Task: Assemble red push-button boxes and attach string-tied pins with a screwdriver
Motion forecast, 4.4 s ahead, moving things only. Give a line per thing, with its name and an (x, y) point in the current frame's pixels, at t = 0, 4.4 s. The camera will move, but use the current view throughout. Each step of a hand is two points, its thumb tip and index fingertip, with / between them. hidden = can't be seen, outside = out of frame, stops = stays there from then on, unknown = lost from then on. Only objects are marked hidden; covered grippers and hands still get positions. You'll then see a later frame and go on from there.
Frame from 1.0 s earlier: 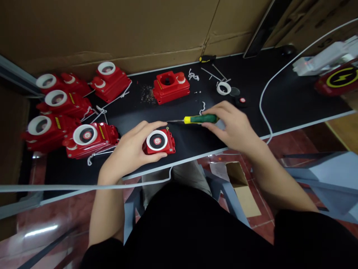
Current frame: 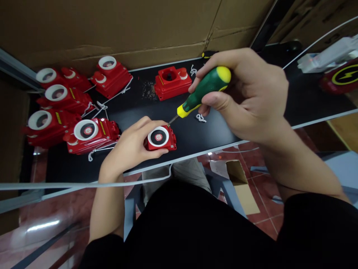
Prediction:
red push-button box with white ring: (161, 139) (157, 128)
green and yellow screwdriver: (201, 93) (245, 68)
left hand: (168, 150)/(167, 126) (161, 136)/(144, 106)
right hand: (198, 101)/(195, 80) (248, 81)/(247, 72)

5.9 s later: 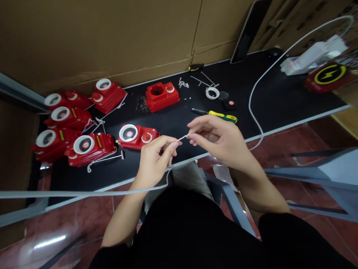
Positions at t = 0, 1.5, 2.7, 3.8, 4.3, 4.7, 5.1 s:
short white string: (182, 138) (177, 148) (178, 147) (178, 150) (180, 152) stops
small silver screw: (190, 98) hidden hidden (181, 148) stops
left hand: (179, 141)/(180, 147) (181, 147)/(178, 151) (178, 147)/(179, 149) (180, 149)/(181, 149) (182, 151)/(183, 151) stops
right hand: (188, 138)/(187, 131) (189, 100)/(189, 101) (191, 107)/(191, 103) (183, 153)/(183, 152) stops

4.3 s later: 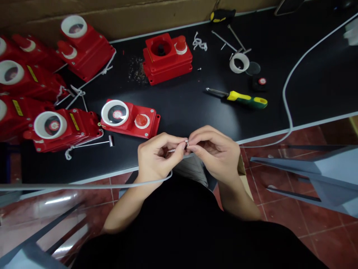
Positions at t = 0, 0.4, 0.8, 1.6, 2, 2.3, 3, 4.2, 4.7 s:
short white string: (183, 145) (184, 146) (184, 146) (186, 144) (187, 143) (187, 143) (190, 147) stops
left hand: (187, 144)/(188, 143) (186, 144)/(188, 144) (186, 145)/(188, 146) (182, 144)/(187, 143) (182, 146)/(187, 144) (182, 146)/(187, 145) (181, 150)/(190, 148) stops

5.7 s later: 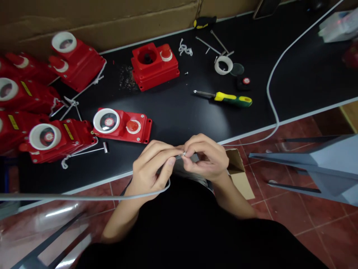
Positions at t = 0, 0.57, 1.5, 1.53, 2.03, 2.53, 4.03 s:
green and yellow screwdriver: (224, 97) (224, 97) (223, 98) (223, 102) (202, 155) (203, 155) (206, 139)
short white string: (183, 155) (184, 168) (162, 159) (162, 159) (167, 159) (168, 157) (172, 148)
small silver screw: (185, 153) (187, 165) (159, 152) (159, 152) (163, 153) (166, 152) (172, 132)
left hand: (173, 156)/(184, 153) (188, 163)/(187, 165) (163, 152)/(159, 155) (162, 152)/(158, 155) (165, 152)/(161, 154) (169, 153)/(166, 153) (122, 142)/(102, 97)
right hand: (180, 154)/(185, 158) (181, 168)/(187, 170) (221, 109)/(217, 98) (221, 112)/(217, 100) (201, 159)/(194, 149) (201, 160)/(196, 150) (207, 143)/(200, 136)

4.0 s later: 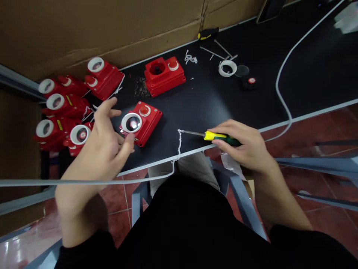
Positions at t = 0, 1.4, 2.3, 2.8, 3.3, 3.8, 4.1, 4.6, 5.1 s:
red push-button box with white ring: (141, 123) (160, 124) (149, 132) (151, 132) (153, 133) (153, 135) (150, 133) (149, 136) (147, 140)
green and yellow screwdriver: (211, 136) (223, 136) (208, 137) (206, 138) (207, 136) (205, 137) (200, 137) (198, 139) (195, 140)
short white string: (180, 145) (186, 144) (178, 147) (178, 148) (178, 148) (178, 150) (174, 149) (174, 151) (171, 153)
small silver screw: (180, 131) (189, 130) (174, 139) (173, 141) (174, 141) (173, 143) (170, 140) (170, 142) (167, 146)
left hand: (137, 138)/(123, 101) (161, 138)/(161, 110) (161, 146)/(141, 121) (163, 146)/(143, 120) (165, 145)/(148, 123) (165, 147)/(149, 126) (163, 145)/(146, 126) (162, 148)/(145, 127) (160, 151)/(143, 131)
right hand: (212, 140)/(205, 134) (221, 143)/(215, 136) (208, 143)/(200, 139) (206, 144)/(199, 138) (207, 140)/(205, 140) (209, 144)/(211, 137) (203, 141)/(204, 133) (200, 146)/(200, 134) (198, 142)/(199, 141)

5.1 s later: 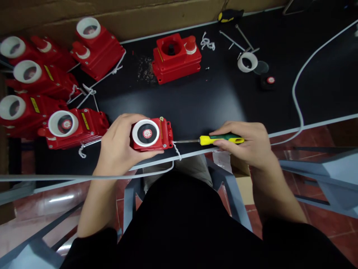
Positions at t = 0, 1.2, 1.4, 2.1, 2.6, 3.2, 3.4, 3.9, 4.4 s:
red push-button box with white ring: (152, 134) (151, 134) (150, 134) (148, 132) (146, 132) (121, 108) stops
green and yellow screwdriver: (210, 140) (210, 141) (208, 139) (207, 137) (202, 135) (223, 102) stops
short white string: (177, 151) (177, 152) (176, 151) (175, 149) (171, 148) (174, 150) (175, 154) (191, 116) (202, 116)
left hand: (165, 148)/(148, 124) (165, 149)/(147, 124) (165, 149)/(148, 124) (164, 147)/(144, 123) (161, 143)/(145, 121) (164, 150)/(185, 146) (173, 150)/(174, 152) (168, 108)/(172, 116) (182, 112)/(187, 103)
right hand: (210, 142)/(211, 140) (207, 147)/(210, 140) (206, 146)/(209, 137) (204, 143)/(209, 134) (196, 139)/(204, 142) (234, 119)/(229, 115) (211, 146)/(206, 146) (205, 122)/(201, 129) (227, 109)/(223, 118)

